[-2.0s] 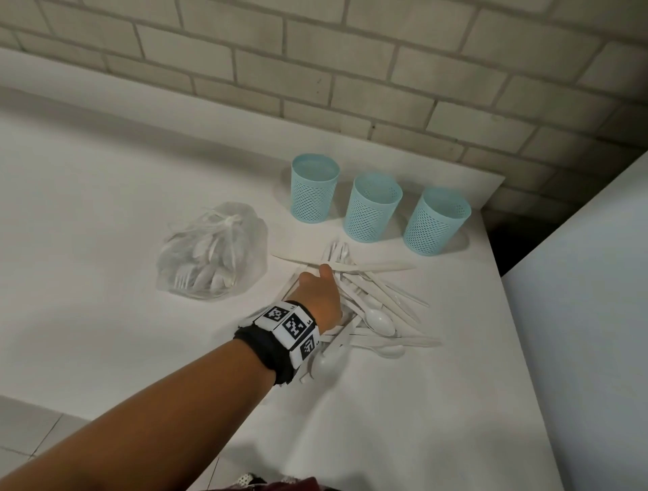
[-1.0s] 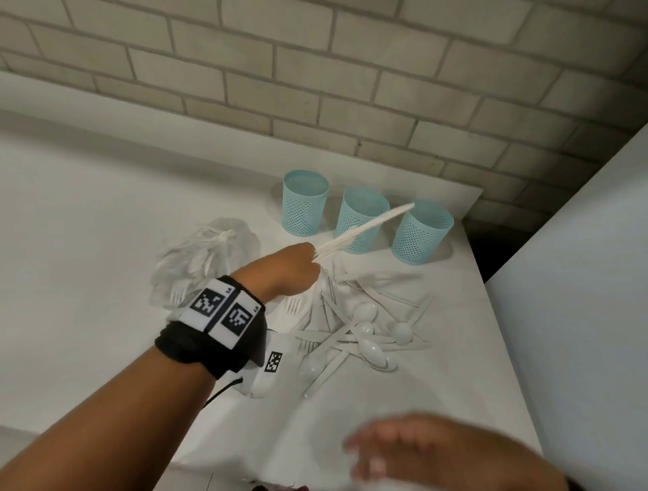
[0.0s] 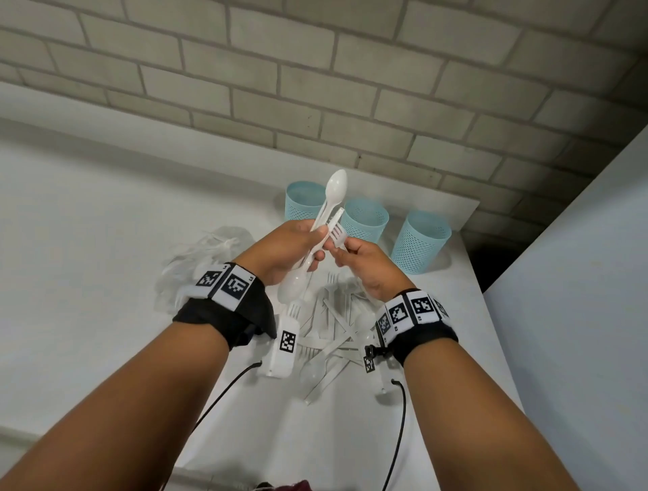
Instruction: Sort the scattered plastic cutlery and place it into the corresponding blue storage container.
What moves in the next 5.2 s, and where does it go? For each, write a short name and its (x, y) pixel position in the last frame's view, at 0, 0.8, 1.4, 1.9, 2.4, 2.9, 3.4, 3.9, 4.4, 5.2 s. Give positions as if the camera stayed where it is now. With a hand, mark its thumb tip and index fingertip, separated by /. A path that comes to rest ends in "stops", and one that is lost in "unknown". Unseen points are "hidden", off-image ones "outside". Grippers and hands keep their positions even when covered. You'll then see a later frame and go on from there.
white plastic fork: (336, 234) (371, 234) (378, 231) (439, 194) (431, 176) (366, 205) stops
white plastic spoon: (326, 210) (347, 236) (350, 246) (353, 211) (353, 190) (353, 193) (363, 195) (386, 241) (376, 257) (459, 203)
white plastic spoon: (306, 263) (324, 281) (319, 288) (332, 257) (344, 228) (343, 235) (342, 243) (335, 220) (342, 207) (464, 187)
white plastic knife: hidden (333, 242) (331, 247) (336, 219) (339, 200) (336, 204) (342, 206) (310, 202) (307, 203) (339, 228)
left hand: (325, 227)/(336, 237) (345, 255)/(355, 253) (339, 244)/(354, 253) (347, 226)/(360, 227) (349, 203)/(361, 204) (348, 212)/(356, 205) (357, 217)/(363, 216) (332, 200)/(326, 187) (315, 189)/(319, 183) (340, 205)/(362, 216)
right hand: (329, 247)/(324, 244) (346, 221)/(343, 229) (349, 236)/(349, 229) (435, 185)/(432, 179) (423, 174)/(427, 166) (379, 168)/(388, 164) (374, 166)/(376, 156) (370, 179)/(365, 200) (362, 207)/(357, 214) (526, 155)/(499, 166)

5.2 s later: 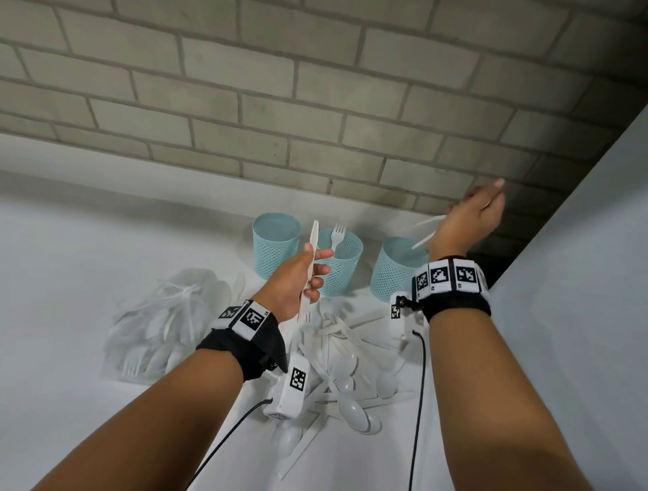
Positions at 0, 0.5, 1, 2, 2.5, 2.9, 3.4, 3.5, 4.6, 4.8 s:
white plastic spoon: (433, 233) (401, 247) stops
white plastic spoon: (435, 220) (413, 253) stops
white plastic knife: (310, 265) (314, 275) (304, 283) (322, 187) (293, 236) stops
white plastic knife: hidden hidden hidden hidden hidden hidden hidden hidden (326, 294) (325, 273)
white plastic knife: hidden hidden hidden hidden hidden hidden hidden hidden (323, 262) (326, 236)
white plastic fork: hidden hidden hidden hidden hidden hidden hidden hidden (298, 271) (301, 256)
white plastic spoon: hidden hidden hidden hidden hidden hidden hidden hidden (316, 277) (317, 257)
left hand: (308, 243)/(332, 253) (319, 251)/(337, 262) (309, 255)/(325, 266) (273, 298)/(268, 286) (252, 309)/(250, 292) (267, 319)/(273, 306) (295, 330)/(278, 315) (312, 338)/(284, 318) (309, 275)/(313, 263) (311, 256)/(319, 250)
right hand: (496, 183)/(470, 196) (437, 191)/(430, 194) (317, 231)/(319, 234) (305, 198)/(304, 191) (292, 203)/(292, 194) (328, 272)/(329, 272) (363, 355)/(368, 305) (355, 348)/(358, 312) (312, 276)/(308, 269) (318, 255)/(314, 250)

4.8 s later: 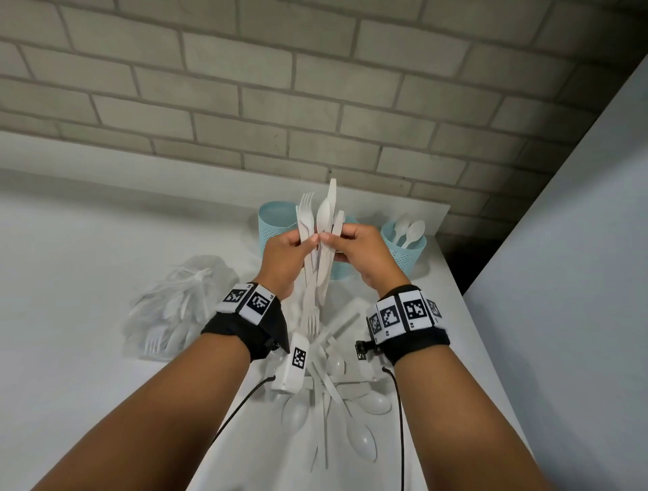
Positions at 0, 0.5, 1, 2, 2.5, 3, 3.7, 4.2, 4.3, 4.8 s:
white plastic knife: (330, 253) (328, 238) (326, 245) (312, 241) (334, 233) (332, 285) (355, 290) (337, 233) (334, 199) (284, 204)
white plastic knife: hidden hidden hidden (299, 308) (297, 299) (300, 284) (337, 282) (340, 225) (338, 194) (286, 201)
white plastic knife: (330, 218) (330, 202) (319, 203) (264, 228) (256, 223) (264, 207) (265, 219) (262, 232) (260, 233) (254, 239)
white plastic fork: hidden hidden hidden hidden hidden (273, 238) (277, 252) (274, 265) (271, 267) hidden
white plastic fork: (307, 238) (313, 223) (309, 224) (262, 231) (254, 230) (260, 212) (262, 226) (259, 239) (257, 241) (253, 251)
white plastic spoon: (322, 238) (321, 218) (301, 221) (263, 228) (255, 225) (262, 210) (264, 221) (261, 234) (259, 236) (256, 244)
left hand: (316, 237)/(323, 231) (326, 217)/(334, 228) (321, 232)/(329, 222) (274, 240)/(281, 233) (267, 234)/(273, 226) (272, 219)/(277, 206) (277, 231)/(279, 218) (273, 242)/(275, 231) (271, 244)/(273, 233) (266, 252)/(271, 243)
right hand: (323, 236)/(319, 232) (320, 215)/(319, 216) (320, 206)/(316, 210) (327, 253)/(321, 250) (357, 215)/(353, 215) (297, 280)/(300, 284) (338, 284)/(323, 284) (334, 216)/(326, 209) (336, 180)/(327, 181) (285, 185)/(285, 174)

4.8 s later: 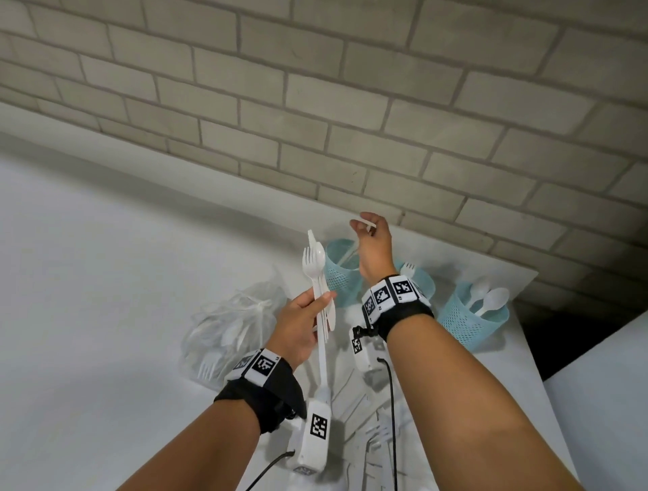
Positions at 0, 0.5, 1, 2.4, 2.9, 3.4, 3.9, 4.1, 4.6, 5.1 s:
white plastic knife: (354, 246) (357, 255) (361, 265) stops
white plastic knife: (357, 243) (361, 254) (365, 265) stops
white plastic knife: (322, 281) (339, 283) (368, 278) (370, 269) (370, 269) (370, 269) hidden hidden hidden hidden
white plastic fork: hidden hidden hidden hidden hidden (377, 317) (397, 299) (401, 317) (383, 312) (452, 270)
white plastic fork: (317, 291) (332, 299) (330, 302) (323, 296) (323, 240) (328, 261) (361, 292) (369, 294) (393, 296) (456, 266)
white plastic spoon: (321, 283) (341, 293) (336, 298) (327, 294) (331, 240) (335, 262) (371, 288) (377, 292) (379, 299) (379, 299)
left hand: (330, 294)/(336, 286) (345, 304)/(352, 300) (340, 304)/(346, 292) (328, 294)/(338, 290) (330, 242)/(343, 241) (335, 264)/(347, 263) (358, 284)/(370, 295) (367, 296)/(375, 293) (381, 302)/(383, 310) (383, 301)/(385, 301)
right hand: (359, 226)/(360, 215) (342, 230)/(337, 237) (392, 246)/(397, 235) (366, 237)/(366, 220) (343, 313)/(340, 316) (386, 324)/(386, 308) (404, 283)/(402, 278) (411, 291)/(408, 284) (395, 285)/(388, 288) (473, 254)/(478, 240)

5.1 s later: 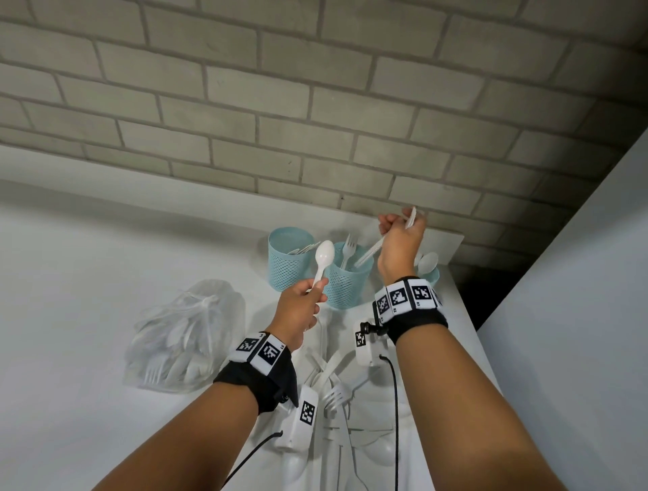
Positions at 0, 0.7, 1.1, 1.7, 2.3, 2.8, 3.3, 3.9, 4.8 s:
white plastic fork: (383, 241) (370, 247) (363, 250) stops
white plastic fork: (387, 237) (369, 249) (360, 256) (360, 256) (360, 256) hidden hidden hidden hidden
white plastic spoon: (318, 276) (354, 247) (448, 236) (420, 267) stops
white plastic spoon: hidden hidden hidden hidden hidden hidden (337, 352) (332, 331) (321, 293)
pair of white plastic knives: hidden hidden hidden hidden hidden hidden (318, 329) (324, 307) (347, 330)
large white plastic spoon: (350, 460) (350, 460) (350, 460) (350, 460) (350, 460) (348, 436) (350, 445) (353, 456) (353, 456)
left hand: (324, 279)/(327, 278) (346, 263)/(351, 258) (353, 297)/(344, 291) (348, 413)/(316, 322) (340, 454)/(307, 347) (325, 402)/(294, 346) (338, 365)/(340, 350) (339, 317)/(349, 322) (325, 294)/(316, 280)
right hand: (400, 225)/(402, 211) (354, 228)/(354, 222) (461, 228)/(460, 227) (421, 272)/(422, 271) (374, 433)/(409, 435) (331, 396)/(345, 365) (335, 361)/(345, 333) (338, 327)/(338, 316) (435, 397)/(465, 389)

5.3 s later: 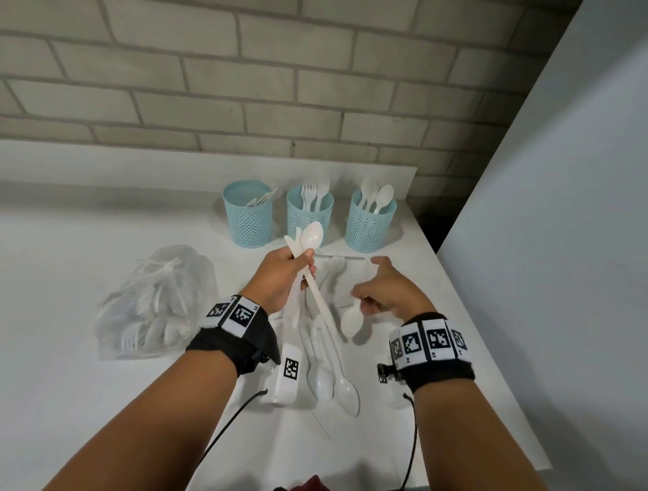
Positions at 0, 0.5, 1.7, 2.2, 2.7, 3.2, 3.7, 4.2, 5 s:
white plastic spoon: (305, 255) (293, 256) (312, 270) (362, 203) (401, 178) (385, 195) stops
white plastic spoon: (357, 306) (340, 234) (314, 266) (360, 201) (397, 183) (383, 195) stops
pair of white plastic knives: (309, 280) (286, 277) (291, 258) (301, 268) (296, 269) (296, 271) (296, 269) (289, 262) (257, 196)
left hand: (311, 250)/(315, 255) (297, 245)/(305, 244) (307, 239)/(313, 253) (313, 229)/(329, 245) (306, 232)/(321, 243) (306, 253)/(321, 246) (305, 246)/(313, 234) (298, 239)/(308, 232) (304, 368)/(291, 281)
right hand: (357, 293)/(371, 261) (339, 227)/(360, 218) (306, 226)/(297, 224) (396, 171)/(385, 171) (432, 162)/(428, 159) (420, 163)/(427, 147) (354, 152)/(351, 144) (280, 225)/(274, 219) (252, 165)/(255, 153)

